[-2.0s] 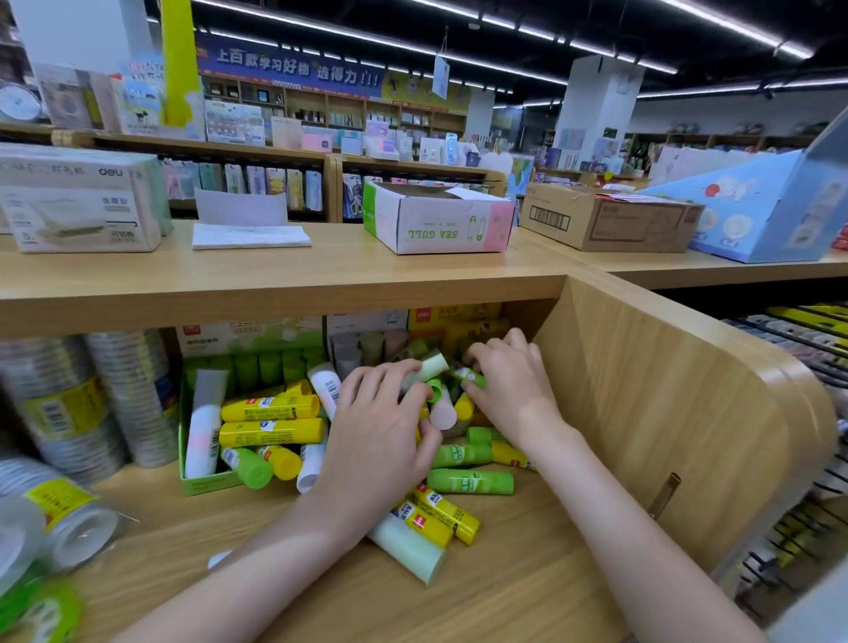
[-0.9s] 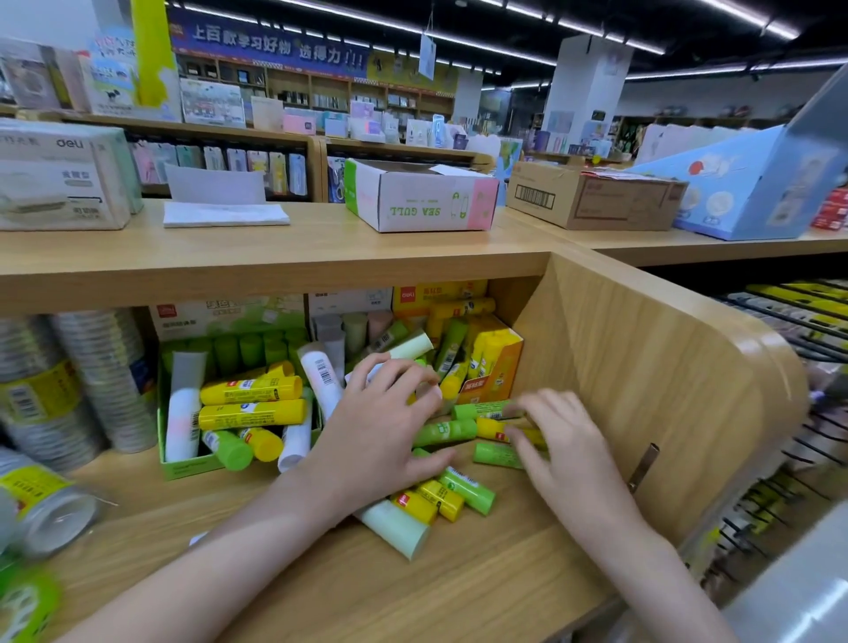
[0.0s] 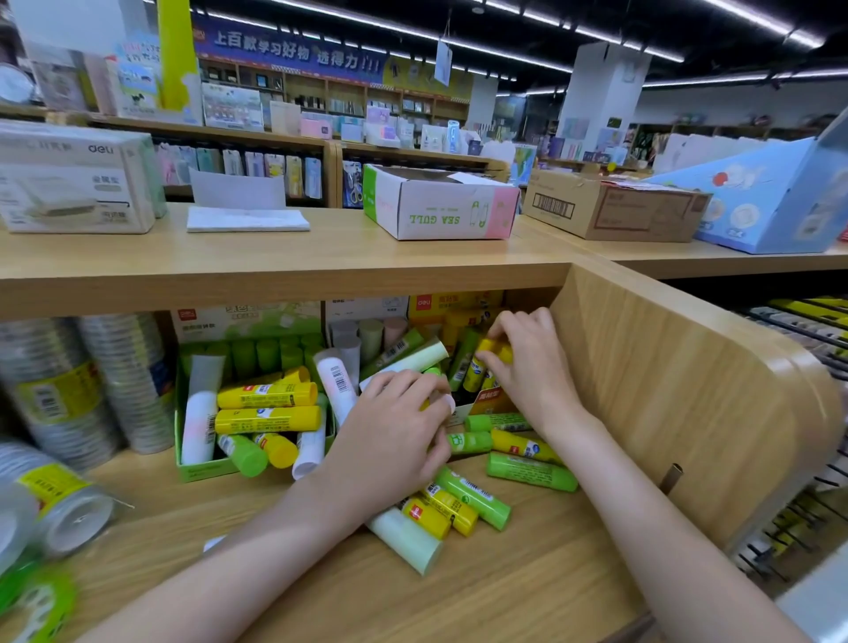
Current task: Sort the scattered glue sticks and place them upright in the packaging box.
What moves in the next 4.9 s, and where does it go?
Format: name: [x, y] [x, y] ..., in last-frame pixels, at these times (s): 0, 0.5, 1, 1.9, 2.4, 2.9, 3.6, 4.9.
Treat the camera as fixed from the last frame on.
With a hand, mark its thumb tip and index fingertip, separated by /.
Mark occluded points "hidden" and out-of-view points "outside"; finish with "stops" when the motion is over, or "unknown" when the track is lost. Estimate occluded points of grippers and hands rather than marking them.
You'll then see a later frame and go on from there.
yellow glue stick: hidden hidden hidden [471, 346] [518, 357] [507, 366] [482, 363] [481, 372]
yellow glue stick: [523, 447] [523, 447] [523, 447] [523, 447] [523, 447] [523, 447] [523, 447] [510, 410]
right hand: [477, 347]/[491, 337] [477, 351]/[490, 336] [491, 355]/[491, 346] [496, 345]/[493, 329] [509, 364]/[523, 355] [506, 380]/[519, 353] [481, 368]/[486, 343] [517, 416]/[516, 390]

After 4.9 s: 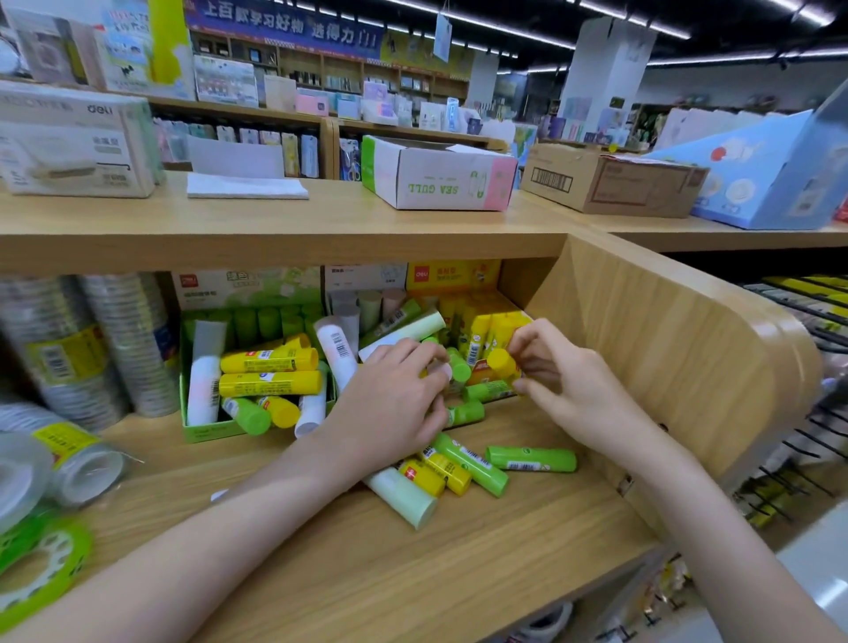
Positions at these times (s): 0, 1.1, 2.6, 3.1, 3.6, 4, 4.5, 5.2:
yellow glue stick: [504, 363] [480, 339] hidden hidden hidden hidden hidden hidden
yellow glue stick: [445, 469] [445, 469] [445, 469] [445, 469] [445, 469] [478, 446] [536, 400] [522, 347]
green glue stick: hidden hidden [481, 355] [516, 404] [521, 411] stops
left hand: [439, 395]/[433, 393] [437, 394]/[434, 392] [414, 400]/[413, 400] stops
right hand: [511, 381]/[510, 354] [504, 340]/[495, 327] [479, 357]/[483, 341] [501, 454]/[510, 425] [486, 455]/[486, 436] [510, 437]/[499, 422] [545, 430]/[562, 431] [514, 352]/[534, 286]

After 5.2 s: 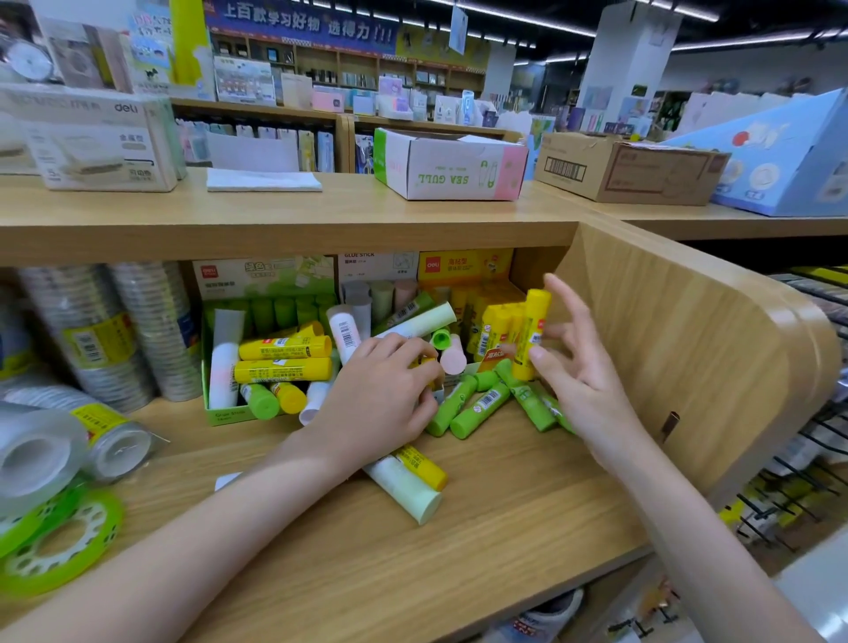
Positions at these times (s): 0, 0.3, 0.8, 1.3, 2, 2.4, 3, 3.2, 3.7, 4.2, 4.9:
green glue stick: [480, 410] [480, 410] [480, 410] [480, 410] [480, 410] [480, 410] [518, 442] hidden hidden hidden hidden
yellow glue stick: [531, 334] [485, 317] [474, 322] [483, 319] [473, 313] hidden hidden hidden hidden hidden hidden
yellow glue stick: [420, 467] [420, 467] [420, 467] [420, 467] [420, 467] [420, 467] [420, 467] [420, 467] [453, 461] [495, 326] [471, 332]
pale pink glue stick: [453, 357] [453, 357] [465, 356] [469, 343] [468, 370] [467, 378] [484, 422] [489, 418] [500, 419] stops
pale mint glue stick: [423, 322] [423, 322] [423, 322] [423, 322] [435, 340] [433, 341] [436, 339] [437, 339] [432, 341] stops
left hand: [425, 389]/[422, 389] [426, 393]/[439, 384] [433, 396]/[454, 374] [437, 389]/[475, 351] [442, 399]/[464, 372] [428, 402]/[456, 387] [429, 388]/[436, 385] [427, 371]/[431, 367] [414, 386]/[426, 375] [408, 385]/[427, 363] [409, 382]/[422, 348]
right hand: [523, 340]/[543, 273] [482, 327]/[488, 285] [474, 339]/[478, 314] [473, 339]/[482, 304] [469, 317]/[477, 304] [489, 300]/[477, 292] [477, 436]/[470, 408] [483, 420]/[469, 397] [451, 481]/[459, 448] [490, 321]/[516, 296] [481, 312]/[474, 295]

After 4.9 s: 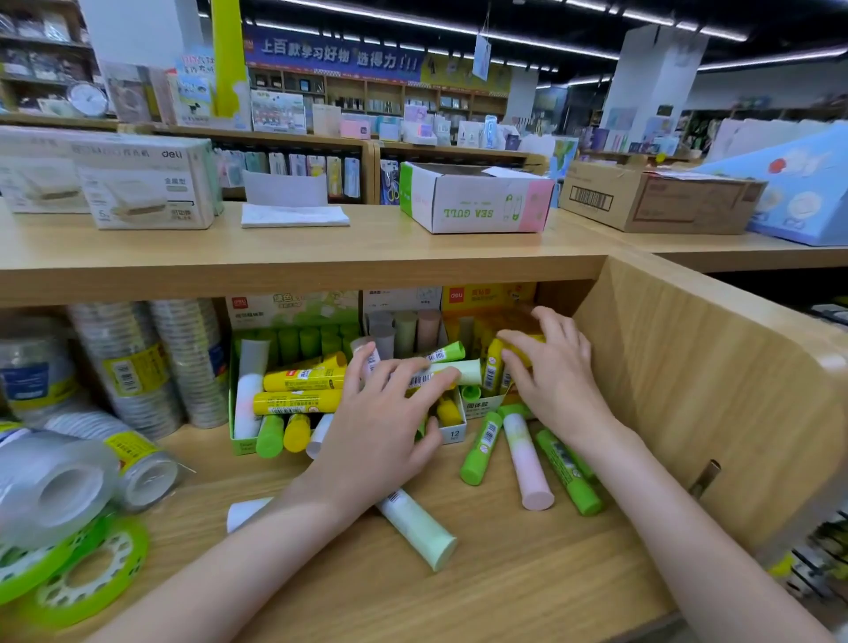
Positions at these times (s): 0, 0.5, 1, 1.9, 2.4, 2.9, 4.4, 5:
yellow glue stick: [448, 411] [448, 411] [428, 410] [421, 410] [423, 410] [426, 410] [529, 343] [500, 360]
pale pink glue stick: [527, 460] [527, 460] [527, 460] [560, 492] [549, 470] [537, 470] [527, 466] [527, 466]
pale mint glue stick: [450, 374] [451, 388] [450, 401] [446, 407] [439, 395] stops
green glue stick: [444, 354] [444, 354] [460, 377] [521, 454] [524, 472] [514, 480] [490, 481] [490, 481]
left hand: [431, 416]/[444, 380] [433, 414]/[444, 376] [439, 421]/[433, 378] [439, 414]/[424, 392] [448, 424]/[434, 385] [449, 420]/[433, 396] [382, 386]/[379, 375] [382, 385]/[377, 378]
right hand: [505, 344]/[497, 325] [475, 339]/[468, 329] [472, 380]/[470, 369] [495, 425]/[497, 404] [535, 434]/[528, 428] [525, 527]/[508, 465] [517, 368]/[544, 287] [498, 374]/[509, 347]

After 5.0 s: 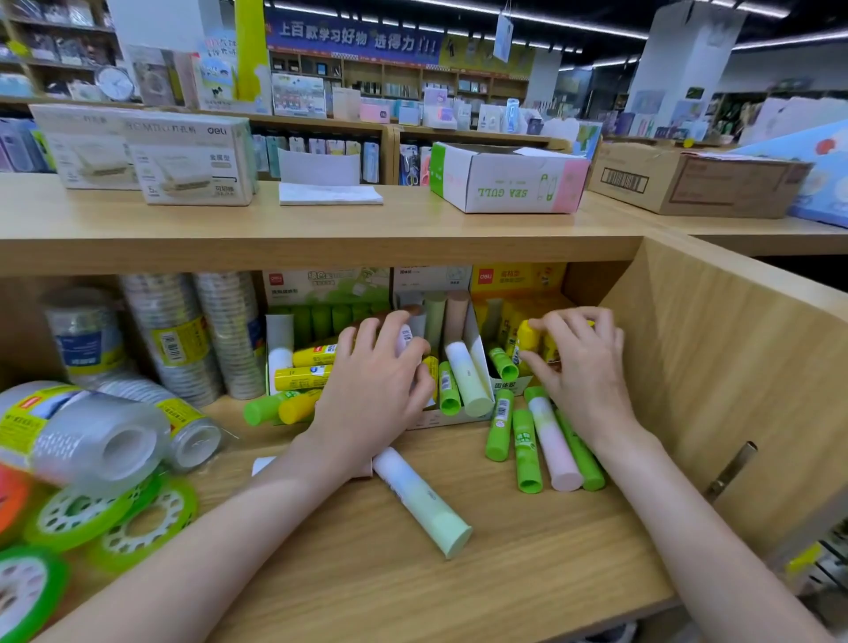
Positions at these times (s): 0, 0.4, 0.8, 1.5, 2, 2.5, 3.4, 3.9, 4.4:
yellow glue stick: hidden hidden hidden hidden hidden hidden hidden [470, 378] [478, 350]
pale pink glue stick: [554, 444] [554, 444] [554, 444] [567, 447] [570, 452] [574, 458] stops
pale mint glue stick: [468, 379] [468, 379] [468, 379] [468, 379] [458, 371] [464, 373] [464, 373] [445, 371] [445, 369]
green glue stick: [502, 365] [502, 365] [513, 352] [536, 409] hidden hidden hidden hidden hidden
left hand: [413, 363]/[407, 357] [413, 363]/[408, 359] [414, 363]/[409, 357] [412, 363]/[407, 356] [448, 381]/[436, 343] [460, 402]/[442, 359] [456, 400]/[460, 351] [442, 373]/[433, 363] [436, 372]/[427, 366]
right hand: [526, 356]/[538, 330] [525, 378]/[528, 331] [516, 356]/[524, 336] [534, 439]/[548, 424] [466, 391]/[467, 376] [472, 387]/[468, 364] [478, 392]/[465, 355] [466, 393]/[461, 362] [481, 358]/[468, 344]

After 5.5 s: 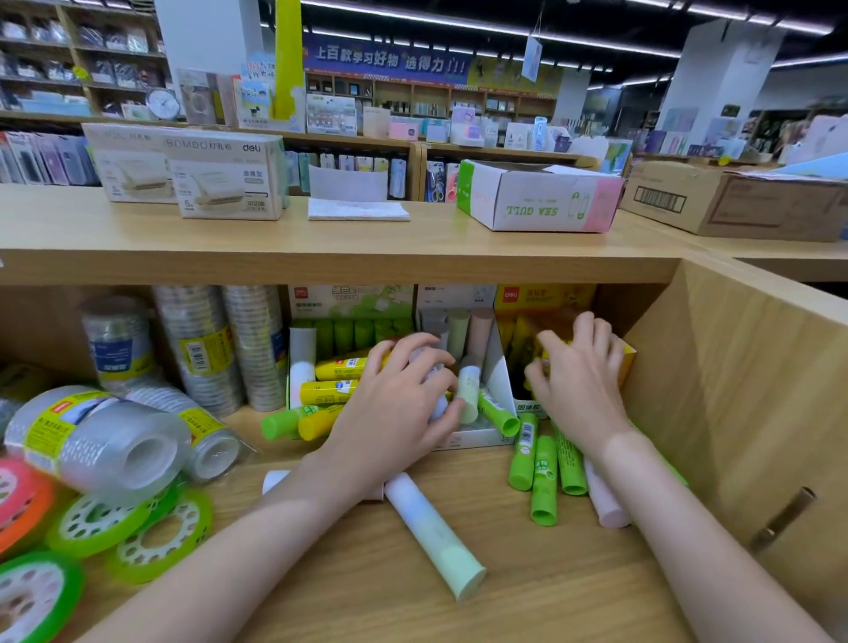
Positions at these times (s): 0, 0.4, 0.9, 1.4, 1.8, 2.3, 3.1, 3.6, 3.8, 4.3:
yellow glue stick: hidden [446, 394] [446, 394] [458, 384] [548, 338] [542, 361] hidden hidden hidden hidden
yellow glue stick: [344, 369] [344, 369] [344, 369] [344, 369] [344, 369] [344, 369] [344, 369] [362, 380] [442, 393] [543, 432]
yellow glue stick: [331, 391] [331, 391] [331, 391] [331, 391] [331, 391] [331, 391] [346, 393] [334, 394] [323, 412] hidden
large blue-mint glue stick: [433, 533] [433, 533] [433, 533] [433, 533] [433, 533] [433, 533] [433, 533] [433, 533] [460, 517] [500, 489]
green glue stick: [285, 423] [285, 423] [285, 423] [285, 423] [285, 423] [285, 423] [286, 443] [286, 456] [286, 461] [292, 446]
large pink-lilac glue stick: hidden hidden [325, 488] [325, 488] [325, 488] [325, 488] [325, 488] [358, 512] [401, 503] [421, 469]
left hand: [457, 395]/[439, 393] [451, 393]/[435, 365] [424, 388]/[424, 366] [406, 381]/[417, 367] [410, 381]/[418, 367] [416, 383]/[420, 366] [323, 389]/[329, 364] [378, 484]/[354, 430] [433, 487]/[406, 433] [449, 466]/[420, 433]
right hand: [545, 364]/[549, 362] [532, 352]/[536, 352] [466, 383]/[449, 381] [453, 393]/[452, 373] [547, 342]/[557, 318] [547, 358]/[543, 339] [402, 386]/[383, 355] [395, 381]/[396, 367] [452, 390]/[446, 361] [538, 427]/[528, 386]

